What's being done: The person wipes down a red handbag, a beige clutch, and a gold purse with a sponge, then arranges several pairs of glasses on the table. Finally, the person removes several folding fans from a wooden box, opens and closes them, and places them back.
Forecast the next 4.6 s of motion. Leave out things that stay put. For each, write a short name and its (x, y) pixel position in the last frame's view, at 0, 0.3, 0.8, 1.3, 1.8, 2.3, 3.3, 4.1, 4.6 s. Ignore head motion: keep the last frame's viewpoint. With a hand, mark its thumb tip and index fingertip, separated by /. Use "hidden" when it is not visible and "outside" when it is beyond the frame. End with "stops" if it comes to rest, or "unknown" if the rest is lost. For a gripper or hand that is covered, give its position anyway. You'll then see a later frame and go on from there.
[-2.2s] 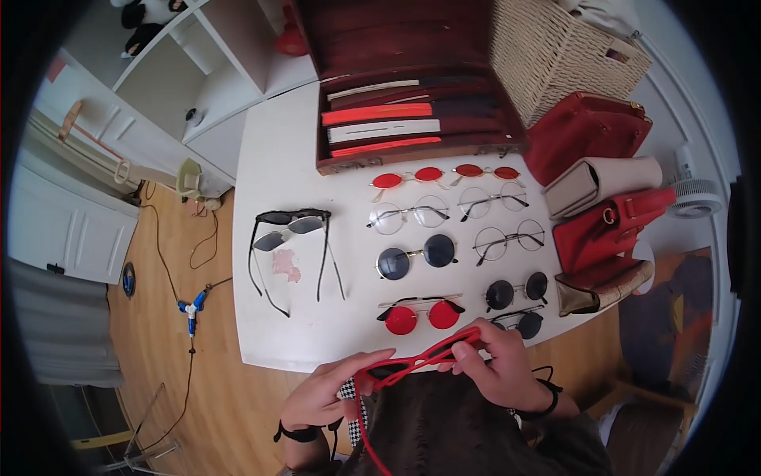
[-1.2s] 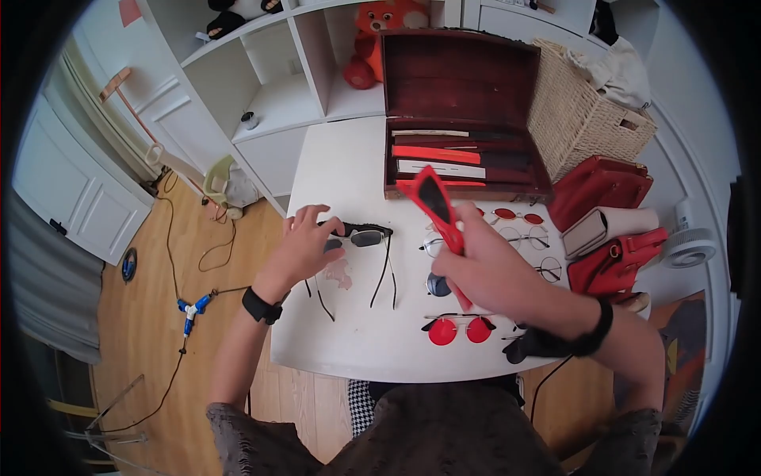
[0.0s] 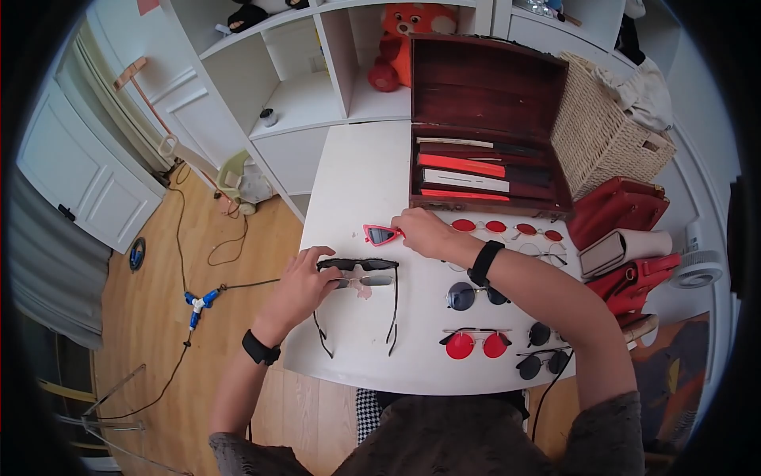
black cat-eye sunglasses with gold studs: (357, 263) (359, 264) (375, 266) (375, 266) (375, 266) (375, 266) (370, 262) (380, 308) (399, 332)
square metal-frame sunglasses: (357, 281) (357, 286) (358, 295) (359, 292) (333, 291) (376, 274) (440, 248) (429, 236) (424, 291)
left hand: (334, 286)/(336, 279) (337, 293)/(339, 284) (342, 303)/(343, 293) (329, 319)/(331, 286) (311, 284)/(305, 286) (304, 269)/(343, 266) (363, 283)/(359, 251) (355, 314)/(371, 291) (379, 323)/(393, 318)
right hand: (410, 233)/(402, 231) (390, 235)/(388, 230) (379, 306)/(383, 294) (381, 284)/(384, 283) (377, 289)/(363, 286) (402, 238)/(402, 246) (435, 260)/(444, 251) (431, 271)/(437, 240) (408, 307)/(416, 310)

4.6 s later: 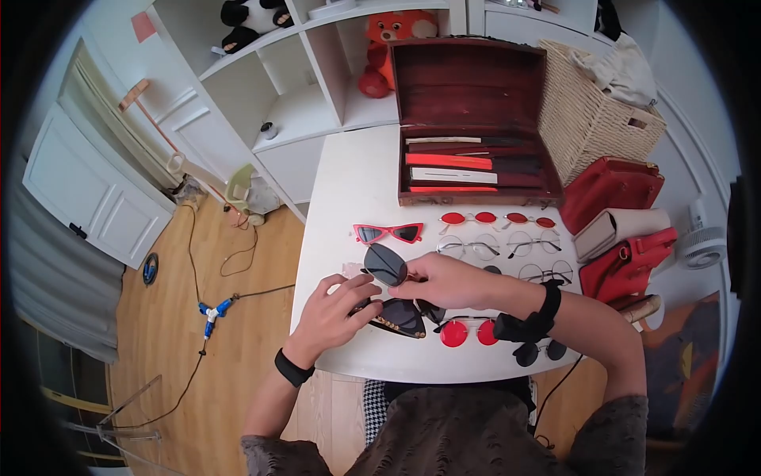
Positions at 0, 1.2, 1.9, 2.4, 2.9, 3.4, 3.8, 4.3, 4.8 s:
black cat-eye sunglasses with gold studs: (386, 317) (384, 284) (385, 260) stops
square metal-frame sunglasses: (408, 277) (425, 259) (403, 306) (376, 323) (373, 311) stops
left hand: (367, 309)/(379, 303) (363, 283)/(374, 275) (369, 292)/(364, 260) (355, 339)/(365, 306) (353, 332)/(360, 299) (371, 336)/(379, 297) (451, 352)/(462, 325) (447, 304)/(458, 284) (439, 180)/(435, 158)
right hand: (391, 291)/(401, 295) (424, 276)/(431, 272) (416, 328)/(405, 294) (408, 342)/(400, 298) (436, 345)/(429, 296) (526, 315)/(525, 274) (552, 351)/(547, 328) (558, 349)/(552, 322) (573, 322)/(571, 290)

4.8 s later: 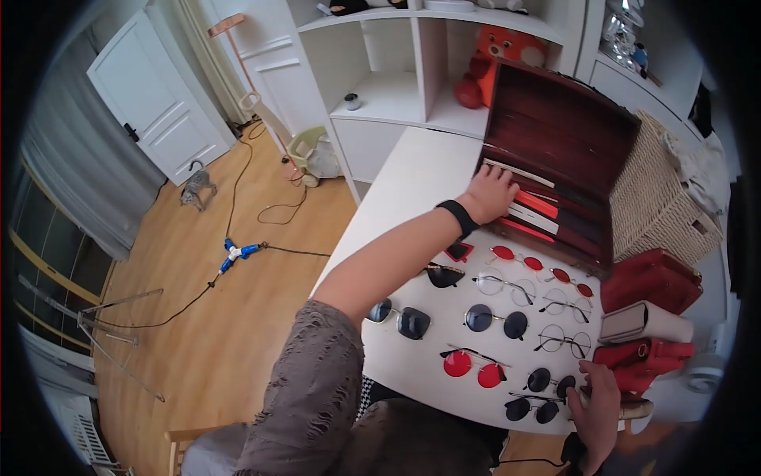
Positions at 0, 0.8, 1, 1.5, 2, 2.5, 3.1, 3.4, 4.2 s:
red folding fan with gold CHINA lettering: (542, 207) (541, 197) (523, 235) (499, 383) (503, 363) (516, 320) (486, 274) (495, 267) (473, 242)
left hand: (504, 211)/(507, 187) (493, 172)/(500, 155) (461, 202)/(478, 185) (455, 336)/(495, 338) (499, 319)/(487, 286) (404, 312)/(381, 271) (442, 347)/(441, 307) (443, 374)/(436, 339) (447, 358)/(453, 355)
right hand: (572, 397)/(585, 367) (584, 388)/(603, 357) (598, 388)/(629, 353) (543, 429)/(506, 421) (526, 422)/(502, 418) (593, 377)/(565, 381) (531, 388)/(515, 374) (579, 366)/(574, 353) (540, 360)/(533, 329)

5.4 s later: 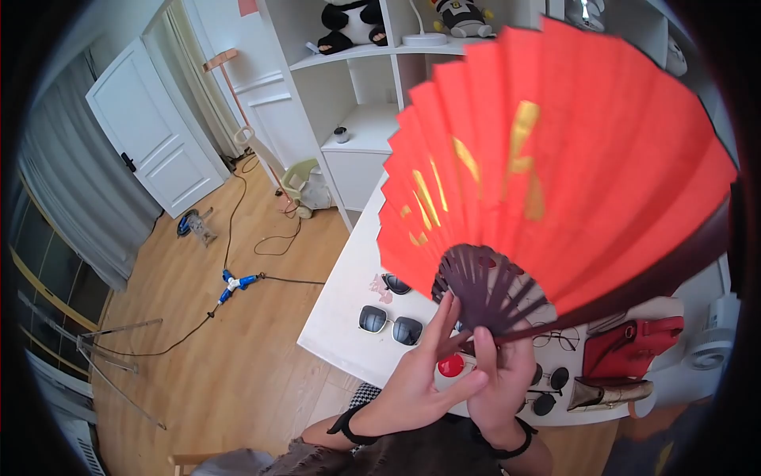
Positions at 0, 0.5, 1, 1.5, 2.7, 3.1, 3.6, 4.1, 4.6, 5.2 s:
red folding fan with gold CHINA lettering: (529, 202) (330, 207) (411, 234) (438, 244) (419, 278) (429, 287) (461, 302) (462, 309) (480, 307) (475, 314)
left hand: (482, 373)/(440, 292) (376, 291)/(373, 258) (436, 345)/(432, 319) (447, 361)/(446, 356) (437, 348)/(427, 321) (447, 353)/(435, 328) (450, 377)/(443, 346) (465, 373)/(457, 344) (464, 387)/(464, 356) (468, 388)/(473, 369)
right hand: (483, 334)/(490, 308) (424, 325)/(411, 288) (472, 333)/(482, 316) (490, 356)/(499, 334) (471, 381)/(477, 361) (469, 387)/(475, 369) (475, 388)/(481, 375) (469, 394)/(486, 374) (471, 396)/(485, 383) (473, 401)/(483, 388)

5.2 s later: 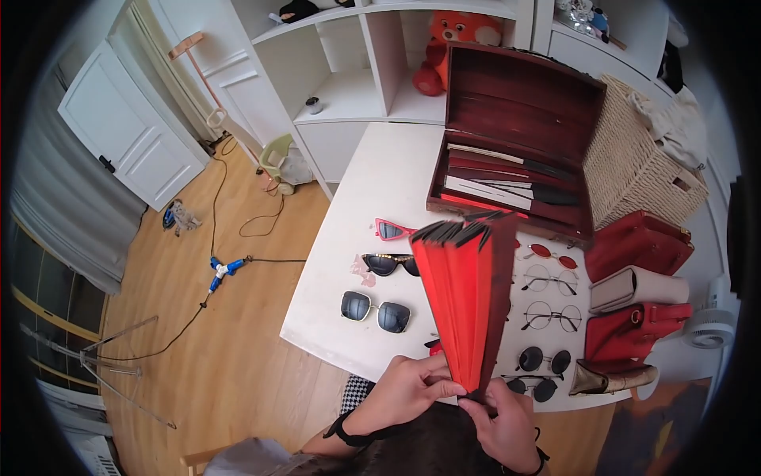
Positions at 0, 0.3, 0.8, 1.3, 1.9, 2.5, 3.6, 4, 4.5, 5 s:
red folding fan with gold CHINA lettering: (466, 303) (467, 304) (476, 309) (478, 318) (475, 322) (485, 329) (495, 371) (483, 372) (463, 375) (396, 347)
left hand: (460, 389)/(466, 366) (466, 397)/(468, 371) (479, 396)/(480, 369) (478, 389)/(462, 361) (475, 387)/(469, 356) (482, 395)/(464, 366) (461, 408)/(461, 363) (457, 400)/(442, 360) (451, 406)/(455, 366) (411, 377)/(409, 323)
right hand: (466, 402)/(477, 387) (468, 403)/(481, 388) (483, 396)/(492, 383) (483, 401)/(496, 380) (477, 404)/(489, 383) (474, 405)/(485, 382) (464, 405)/(477, 386) (465, 420)/(476, 396) (453, 431)/(474, 393) (457, 419)/(458, 402)

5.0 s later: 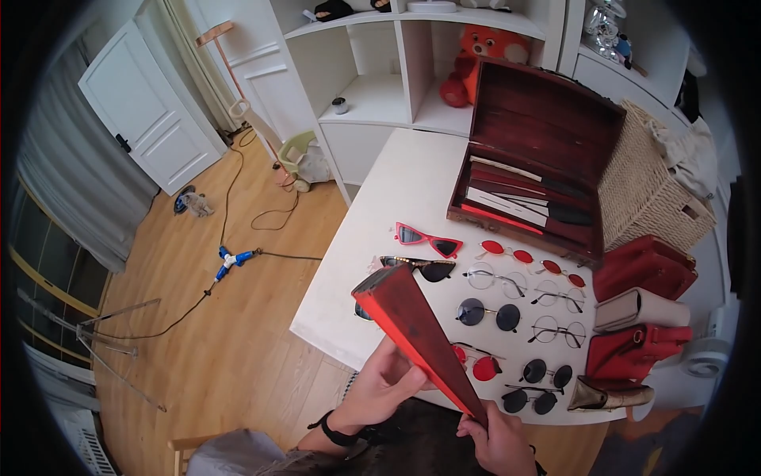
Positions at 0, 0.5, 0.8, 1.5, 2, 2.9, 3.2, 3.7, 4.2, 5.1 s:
red folding fan with gold CHINA lettering: (422, 343) (406, 370) (410, 365) (383, 205) (413, 172) (422, 162) stops
white folding fan with dark red ribs: (527, 214) (527, 214) (527, 214) (527, 214) (527, 214) (527, 214) (529, 214) (531, 204) (455, 293) (477, 275)
left hand: (430, 375)/(429, 324) (343, 349)/(337, 298) (335, 321)/(319, 270) (381, 210)/(375, 216) (399, 184)/(390, 178) (472, 189)/(467, 170) (494, 215)/(490, 186) (484, 192)/(480, 168) (347, 256)/(364, 231) (501, 370)/(505, 333)
right hand: (465, 421)/(467, 405) (496, 424)/(498, 412) (484, 430)/(491, 414) (512, 408)/(527, 383) (530, 404)/(536, 388) (524, 381)/(529, 363) (529, 383)/(536, 363) (537, 382)/(545, 366) (537, 380)/(575, 342) (516, 388)/(489, 384)

